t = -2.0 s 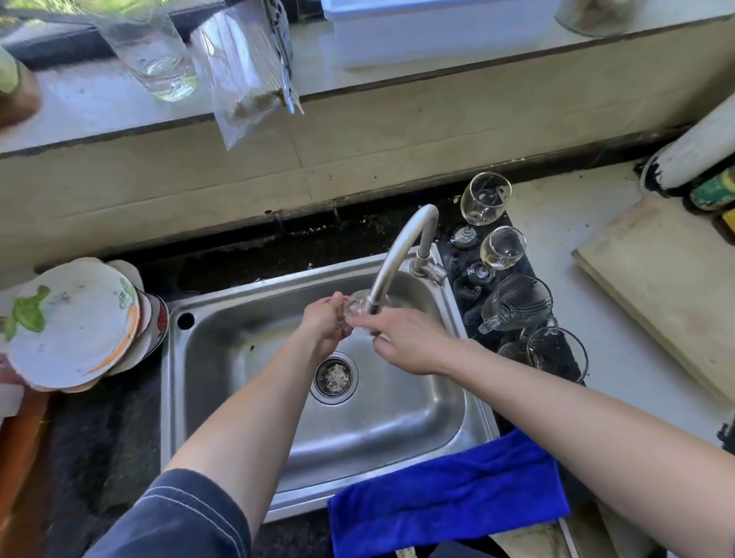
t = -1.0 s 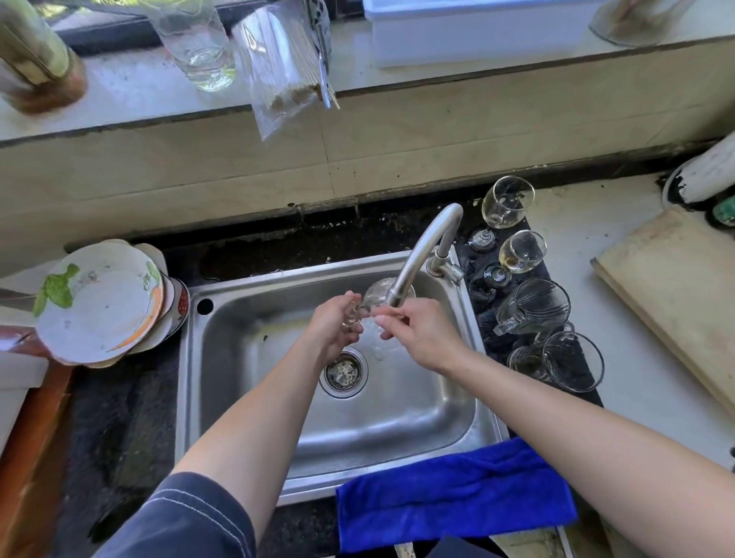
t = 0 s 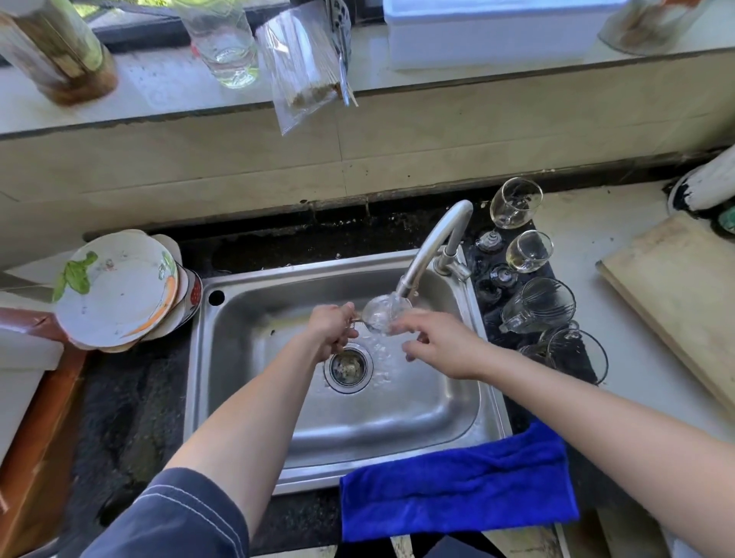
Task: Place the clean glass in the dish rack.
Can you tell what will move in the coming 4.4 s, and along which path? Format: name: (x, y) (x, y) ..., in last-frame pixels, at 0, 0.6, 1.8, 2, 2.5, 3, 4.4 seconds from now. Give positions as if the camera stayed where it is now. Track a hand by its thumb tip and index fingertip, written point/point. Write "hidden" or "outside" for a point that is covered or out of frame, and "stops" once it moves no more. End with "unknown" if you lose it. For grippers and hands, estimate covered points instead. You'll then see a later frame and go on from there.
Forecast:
small stemmed wine glass: (379, 314) (379, 310) (377, 308) (378, 312) (413, 314) (394, 310) (388, 323)
left hand: (351, 305)/(356, 318) (345, 298)/(351, 306) (341, 307)/(350, 307) (342, 320)/(352, 314) (402, 311)/(388, 305) (362, 306)/(358, 313) (352, 318)/(357, 322)
right hand: (402, 343)/(384, 322) (409, 309)/(389, 307) (403, 336)/(372, 314) (407, 335)/(381, 320) (432, 311)/(425, 324) (405, 295)/(417, 303) (402, 285)/(408, 313)

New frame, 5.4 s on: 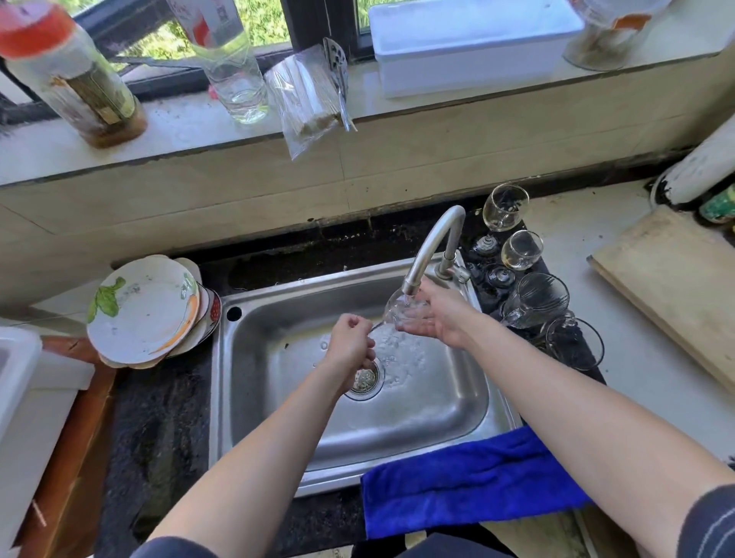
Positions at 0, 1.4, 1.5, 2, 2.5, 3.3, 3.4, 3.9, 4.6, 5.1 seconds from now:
small stemmed wine glass: (396, 312) (420, 312) (423, 312) (429, 303) (427, 323) (455, 326) (448, 335) (442, 322) (420, 314) (386, 305)
left hand: (366, 326)/(367, 328) (387, 292)/(384, 296) (410, 292)/(391, 294) (419, 298)/(406, 285) (392, 296)/(399, 298) (433, 299)/(430, 287) (432, 298)/(428, 292) (422, 302)/(428, 292) (409, 308)/(411, 304) (359, 307)/(367, 303)
right hand: (414, 278)/(402, 294) (429, 320)/(437, 295) (424, 327)/(432, 295) (456, 297)/(436, 321) (437, 306)/(433, 318) (472, 322)/(457, 345) (462, 330)/(448, 356) (460, 310)/(444, 329) (421, 329)/(420, 297) (387, 317)/(390, 325)

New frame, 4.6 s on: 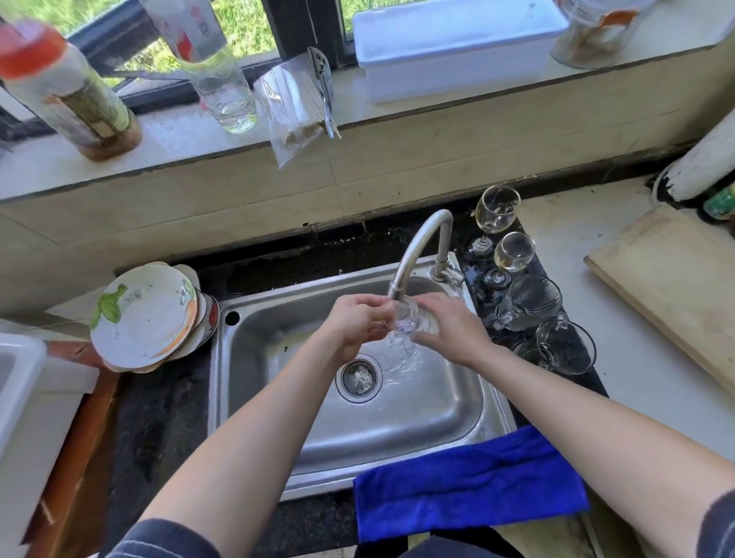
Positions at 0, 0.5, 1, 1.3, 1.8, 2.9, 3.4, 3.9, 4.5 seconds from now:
small stemmed wine glass: (409, 318) (373, 312) (445, 429) outside hidden hidden hidden hidden hidden
left hand: (397, 312)/(399, 309) (348, 312)/(356, 308) (380, 371)/(388, 379) (502, 452)/(502, 464) outside unknown
right hand: (411, 332)/(410, 300) (377, 321)/(380, 329) (444, 404)/(451, 424) (576, 542)/(568, 533) outside unknown

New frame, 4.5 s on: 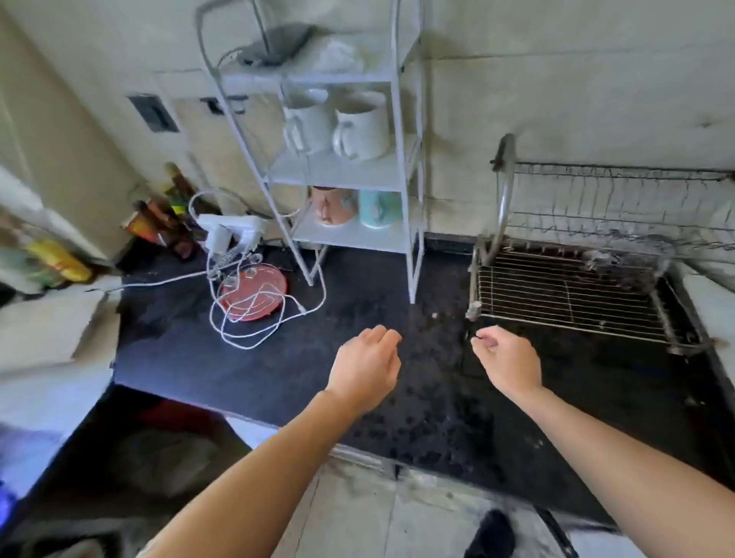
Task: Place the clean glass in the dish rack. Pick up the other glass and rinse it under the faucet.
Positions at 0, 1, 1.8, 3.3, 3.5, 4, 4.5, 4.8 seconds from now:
left hand: (392, 351)/(394, 347) outside outside outside outside outside outside outside
right hand: (474, 338)/(475, 336) (1, 469)/(11, 460) outside outside outside outside outside outside

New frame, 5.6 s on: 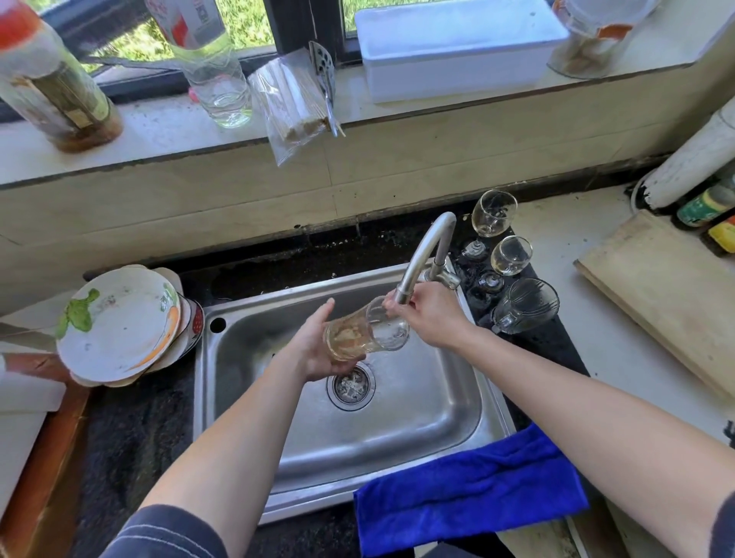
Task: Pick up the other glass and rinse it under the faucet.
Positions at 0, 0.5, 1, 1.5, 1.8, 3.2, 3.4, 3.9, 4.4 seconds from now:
smooth clear glass mug with handle: (365, 330) (379, 325) (379, 332) (388, 341) (388, 338) (377, 311) (381, 311) (382, 316) (389, 307)
left hand: (339, 302)/(360, 325) (361, 315)/(374, 317) (364, 309)/(355, 325) (370, 328)/(361, 345) (364, 331)/(360, 343) (346, 326)/(358, 313) (347, 328)/(358, 318) (344, 327)/(359, 323) (353, 308)/(359, 298)
right hand: (384, 302)/(391, 315) (407, 323)/(407, 326) (402, 307)/(402, 304) (400, 307)/(399, 313) (398, 307)/(404, 312) (409, 346)/(376, 323) (400, 345)/(373, 325) (399, 333)/(377, 315) (390, 330)/(389, 329)

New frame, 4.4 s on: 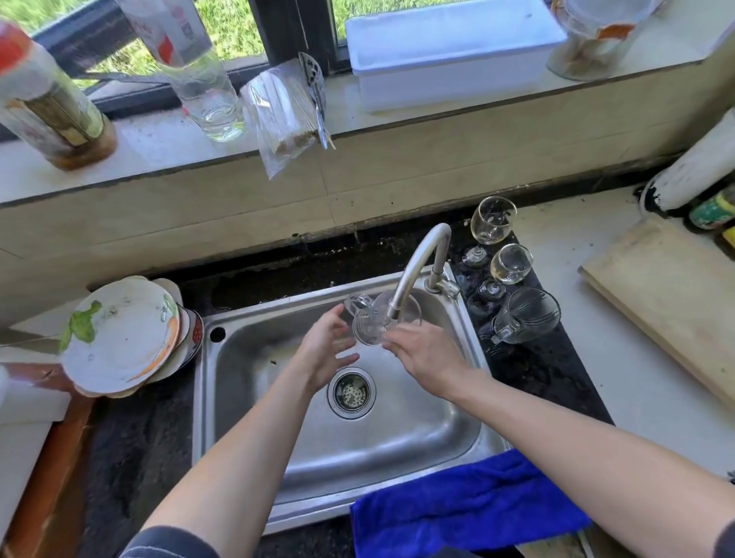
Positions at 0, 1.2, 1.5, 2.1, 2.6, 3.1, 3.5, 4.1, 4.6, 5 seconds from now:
smooth clear glass mug with handle: (384, 319) (372, 317) (366, 335) (366, 333) (364, 337) (366, 349) (370, 335) (375, 336) (382, 350) (396, 331)
left hand: (348, 320)/(355, 309) (345, 308)/(363, 325) (348, 312)/(364, 325) (348, 315)/(364, 335) (343, 314)/(361, 327) (352, 320)/(356, 338) (356, 319)/(374, 341) (362, 333)/(363, 347) (389, 292)/(384, 306) (380, 298)/(374, 319)
right hand: (385, 343)/(385, 342) (371, 339)/(377, 340) (386, 352)/(366, 336) (373, 355)/(368, 342) (383, 359)/(361, 338) (399, 372)/(366, 354) (375, 329)/(378, 343) (392, 322)/(398, 332) (401, 316)/(401, 327) (407, 311)/(399, 326)

